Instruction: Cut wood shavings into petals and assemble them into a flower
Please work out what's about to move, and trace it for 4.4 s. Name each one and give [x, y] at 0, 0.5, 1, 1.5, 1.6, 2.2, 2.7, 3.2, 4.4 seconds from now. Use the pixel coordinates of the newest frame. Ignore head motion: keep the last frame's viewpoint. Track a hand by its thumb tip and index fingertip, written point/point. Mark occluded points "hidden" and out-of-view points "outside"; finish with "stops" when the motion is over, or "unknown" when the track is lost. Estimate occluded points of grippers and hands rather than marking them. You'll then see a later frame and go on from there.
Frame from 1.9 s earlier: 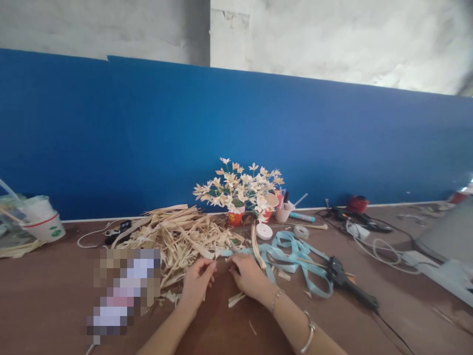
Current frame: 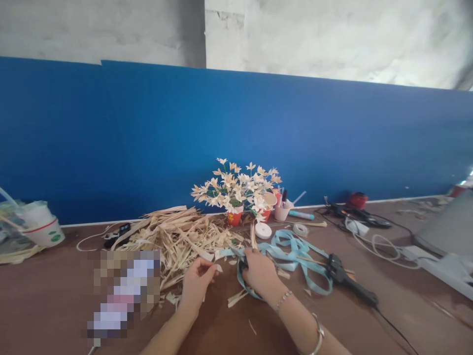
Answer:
black-handled scissors: [242, 260] [243, 263] [235, 284] [232, 283] [232, 283] [231, 283] [232, 282] stops
right hand: [251, 269]/[245, 258] [241, 274]/[248, 273] [224, 295]/[229, 293] [221, 291]/[228, 290] [222, 290]/[228, 291] [220, 289]/[227, 290] [220, 289]/[229, 290] [222, 288]/[230, 289] [228, 292]/[232, 294]

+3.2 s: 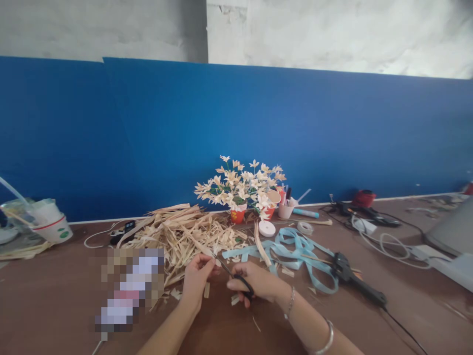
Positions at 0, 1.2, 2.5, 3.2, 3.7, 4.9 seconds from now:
left hand: [216, 259]/[213, 262] [216, 259]/[213, 262] [223, 263]/[219, 266] [225, 267]/[221, 271] [223, 270]/[222, 273] [223, 267]/[218, 254]
right hand: [225, 285]/[234, 286] [232, 289]/[235, 291] [228, 263]/[227, 267] [231, 263]/[227, 265] [231, 263]/[229, 266] [231, 259]/[236, 269]

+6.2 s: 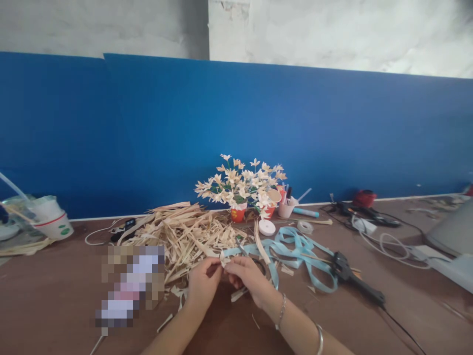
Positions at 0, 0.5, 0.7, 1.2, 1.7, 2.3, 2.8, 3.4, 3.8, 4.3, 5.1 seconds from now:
black hot glue gun: [348, 274] [348, 274] [348, 274] [348, 274] [348, 274] [348, 274] [348, 274] [348, 274] [348, 274] [346, 272] [353, 264]
right hand: [226, 268]/[230, 275] [228, 262]/[231, 271] [228, 260]/[232, 268] [229, 267]/[230, 267] [223, 271]/[219, 273] [229, 257]/[232, 269] [230, 261]/[234, 268] [233, 259]/[235, 264] [238, 249]/[241, 256] [361, 281]/[359, 275] [345, 270]/[347, 269]

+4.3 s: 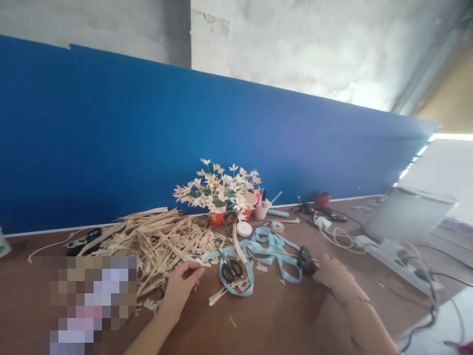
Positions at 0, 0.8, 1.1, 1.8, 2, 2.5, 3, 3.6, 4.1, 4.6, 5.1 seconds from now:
black hot glue gun: [309, 262] [314, 255] [307, 251] [288, 241] [278, 243] [270, 247] [257, 271] [212, 279] stops
left hand: [205, 267]/[202, 271] [203, 267]/[201, 271] [204, 266]/[201, 272] [205, 268]/[202, 273] [205, 268]/[202, 272] [205, 268]/[202, 272] [205, 267]/[202, 272] [197, 261]/[194, 268] stops
right hand: [320, 269]/[319, 264] [309, 261]/[310, 260] unknown

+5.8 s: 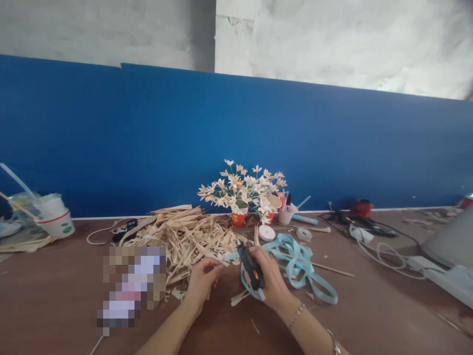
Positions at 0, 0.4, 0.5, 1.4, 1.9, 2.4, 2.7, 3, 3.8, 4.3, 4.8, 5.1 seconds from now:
black hot glue gun: [251, 269] [319, 267] [335, 269] [339, 280] stops
right hand: [250, 276]/[246, 262] [326, 283]/[320, 269] [338, 282]/[334, 273] [240, 260]/[237, 263] [238, 264]/[233, 266] [235, 264]/[230, 268] [233, 260]/[225, 259] [230, 262]/[224, 262] [227, 262]/[226, 266] stops

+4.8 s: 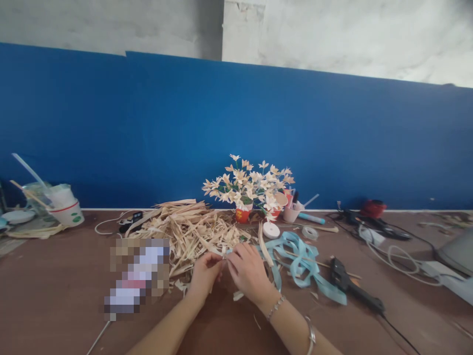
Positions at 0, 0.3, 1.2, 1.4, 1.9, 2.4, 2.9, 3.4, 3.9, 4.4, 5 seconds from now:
right hand: [230, 260]/[228, 262] [229, 259]/[227, 260] [230, 259]/[228, 256] [236, 250]/[236, 255] [232, 256]/[237, 264] [229, 257]/[233, 264] [230, 262]/[230, 260] [228, 261]/[228, 264] [226, 263]/[224, 263] [226, 260]/[230, 269] [230, 255]/[233, 265]

